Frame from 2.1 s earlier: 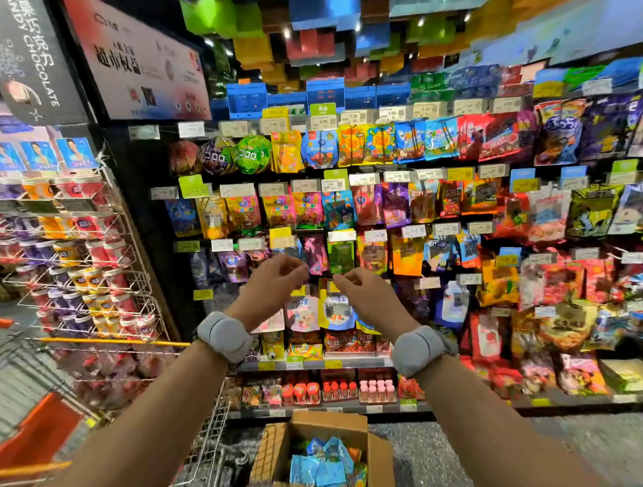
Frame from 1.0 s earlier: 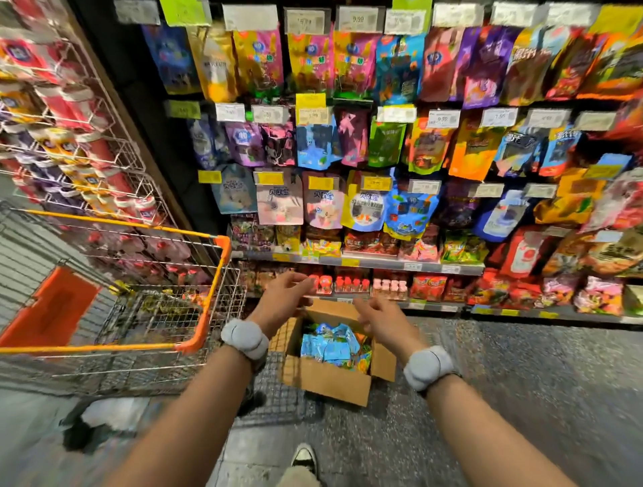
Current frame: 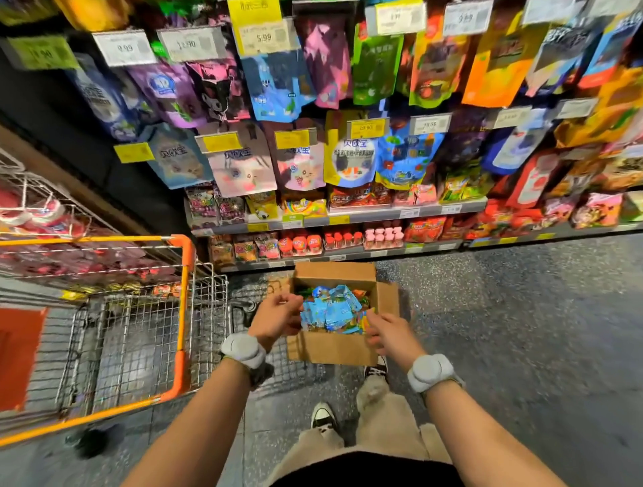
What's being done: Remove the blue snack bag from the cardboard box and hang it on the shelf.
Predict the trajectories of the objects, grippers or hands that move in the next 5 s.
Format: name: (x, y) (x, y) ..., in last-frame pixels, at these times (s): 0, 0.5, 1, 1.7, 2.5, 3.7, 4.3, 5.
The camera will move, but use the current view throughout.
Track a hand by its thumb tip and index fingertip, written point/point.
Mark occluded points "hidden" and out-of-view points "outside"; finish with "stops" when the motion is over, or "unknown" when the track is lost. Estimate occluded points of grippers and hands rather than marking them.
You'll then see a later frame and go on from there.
light blue snack bag: (314, 313) (314, 313) (314, 313) (314, 313) (314, 313) (317, 310) (318, 291) (326, 251)
light blue snack bag: (339, 314) (339, 314) (339, 314) (339, 314) (339, 314) (337, 306) (337, 285) (348, 239)
left hand: (301, 298)/(299, 303) (319, 279)/(310, 283) (313, 296)/(306, 301) (314, 297)/(306, 302) (315, 304)/(298, 304) (317, 305)/(315, 308) (319, 291)/(317, 292) (328, 238)/(332, 240)
right hand: (366, 310)/(366, 321) (373, 279)/(374, 291) (356, 283)/(361, 297) (352, 301)/(354, 309) (344, 312)/(351, 312) (341, 307)/(339, 301) (340, 287)/(341, 286) (355, 232)/(356, 236)

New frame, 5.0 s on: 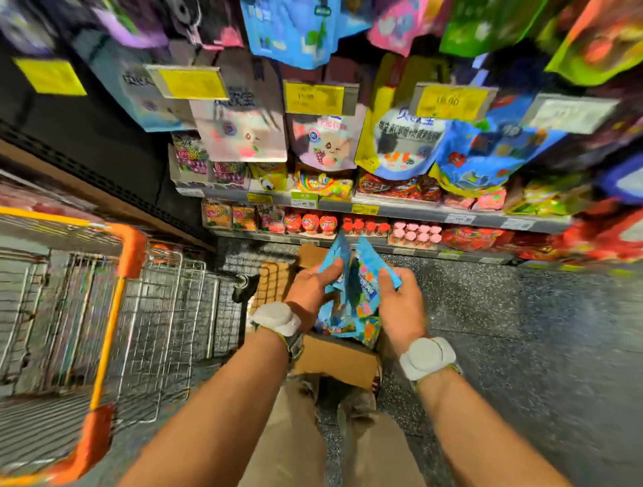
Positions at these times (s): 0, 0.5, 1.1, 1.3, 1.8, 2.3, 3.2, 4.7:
light blue snack bag: (335, 281) (380, 238) (406, 208) (410, 195) (597, 172) hidden hidden hidden
light blue snack bag: (370, 281) (404, 256) (437, 235) (444, 228) outside hidden hidden hidden
left hand: (341, 266)/(345, 267) (364, 228)/(378, 231) (412, 208)/(379, 126) (430, 190)/(405, 141) outside/(601, 76) unknown
right hand: (383, 269)/(382, 274) (409, 238)/(396, 237) (443, 207)/(420, 200) (472, 185)/(443, 175) outside unknown

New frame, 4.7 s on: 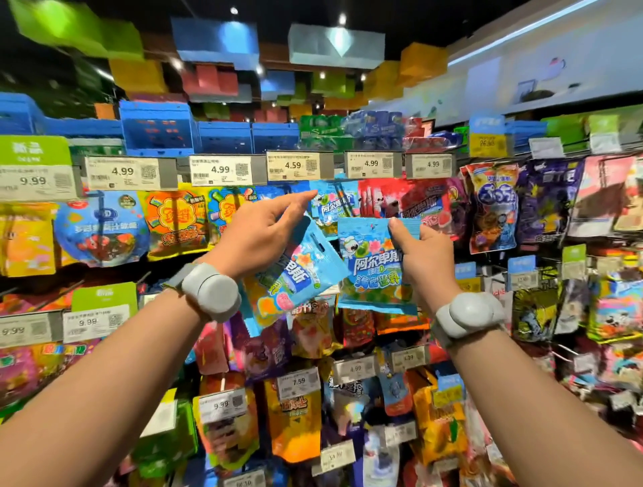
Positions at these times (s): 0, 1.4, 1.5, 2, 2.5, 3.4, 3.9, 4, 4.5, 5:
light blue snack bag: (291, 273) (324, 216) (326, 212) (322, 203) (322, 203) (323, 207) (323, 206) (324, 205) (328, 209) (338, 241)
light blue snack bag: (378, 264) (423, 215) (420, 211) (398, 203) (392, 200) (381, 198) (368, 192) stops
white 4.99 price tag: (371, 165) (379, 157) (381, 155) (372, 153) (370, 153) (371, 154) (371, 155) (372, 155) (372, 155) (372, 164)
left hand: (303, 198)/(314, 182) (364, 165)/(353, 149) (368, 165)/(353, 154) (362, 163)/(349, 158) (362, 163)/(349, 157) (361, 163)/(350, 157) (361, 165)/(350, 159) (362, 164)/(351, 159) (363, 160)/(353, 153) (358, 177)/(344, 146)
right hand: (392, 216)/(393, 244) (400, 185)/(405, 215) (395, 188)/(404, 206) (378, 182)/(391, 193) (370, 170)/(369, 177) (355, 208)/(363, 213) (347, 208)/(351, 217) (346, 214)/(349, 220) (350, 216)/(352, 227) (379, 196)/(365, 215)

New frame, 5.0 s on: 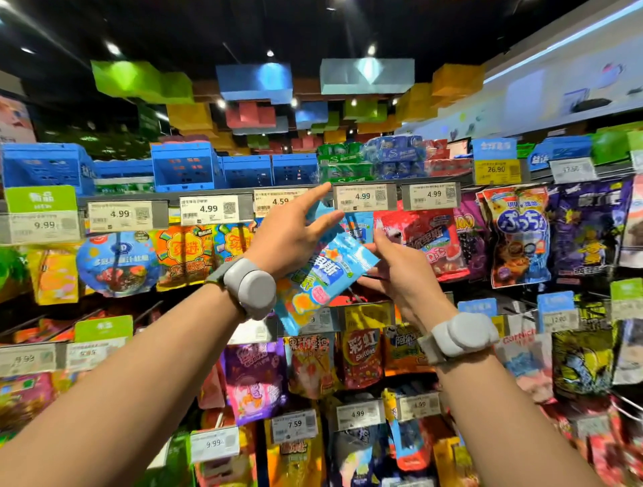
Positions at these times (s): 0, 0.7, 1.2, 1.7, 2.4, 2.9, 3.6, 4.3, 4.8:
light blue snack bag: (323, 279) (340, 288) (361, 288) (372, 277) (371, 266) (356, 245) (347, 244) (350, 240) (352, 242)
left hand: (341, 213)/(330, 181) (324, 239)/(299, 258) (340, 251)/(319, 234) (351, 214)/(336, 185) (350, 210)/(340, 186) (349, 187)/(345, 189) (353, 188)/(346, 190) (353, 191)/(345, 197) (342, 234)/(341, 213)
right hand: (371, 230)/(358, 250) (353, 264)/(348, 263) (371, 252)/(368, 258) (383, 237)/(377, 253) (382, 226)/(380, 246) (371, 219)/(385, 229) (373, 218)/(382, 206) (368, 256)/(377, 268) (363, 249)/(372, 263)

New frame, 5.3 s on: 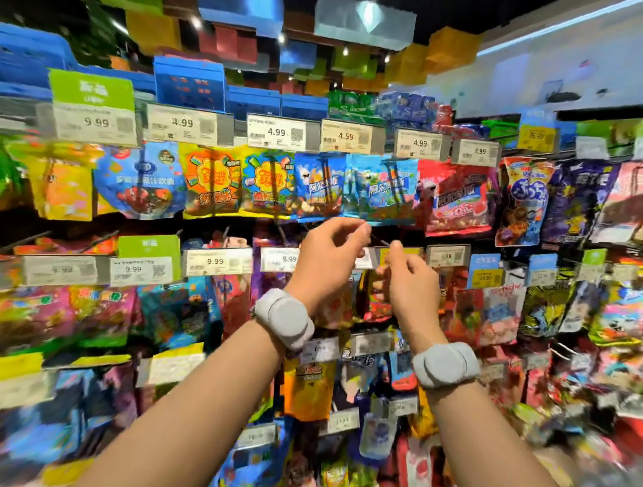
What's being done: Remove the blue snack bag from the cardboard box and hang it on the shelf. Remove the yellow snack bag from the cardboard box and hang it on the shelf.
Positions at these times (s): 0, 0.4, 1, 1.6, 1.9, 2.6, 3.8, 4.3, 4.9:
left hand: (365, 226)/(368, 228) (315, 311)/(320, 313) outside outside outside outside outside outside outside
right hand: (397, 242)/(387, 270) (351, 322)/(339, 347) outside outside outside outside outside outside outside

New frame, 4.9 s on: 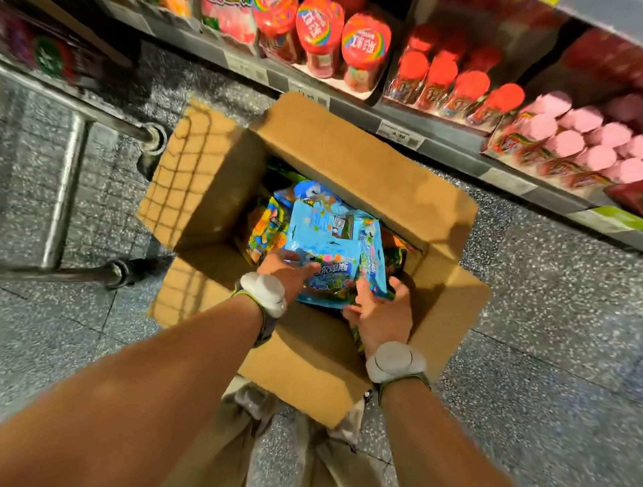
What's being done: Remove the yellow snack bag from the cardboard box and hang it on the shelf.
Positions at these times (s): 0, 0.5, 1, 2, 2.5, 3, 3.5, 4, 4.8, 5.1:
light blue snack bag: (327, 269) (324, 266) (305, 249) hidden hidden hidden hidden hidden hidden hidden
light blue snack bag: (372, 256) (367, 253) (362, 288) hidden hidden hidden hidden hidden hidden hidden
right hand: (362, 279)/(389, 274) (369, 275)/(365, 282) (357, 284)/(359, 293) unknown

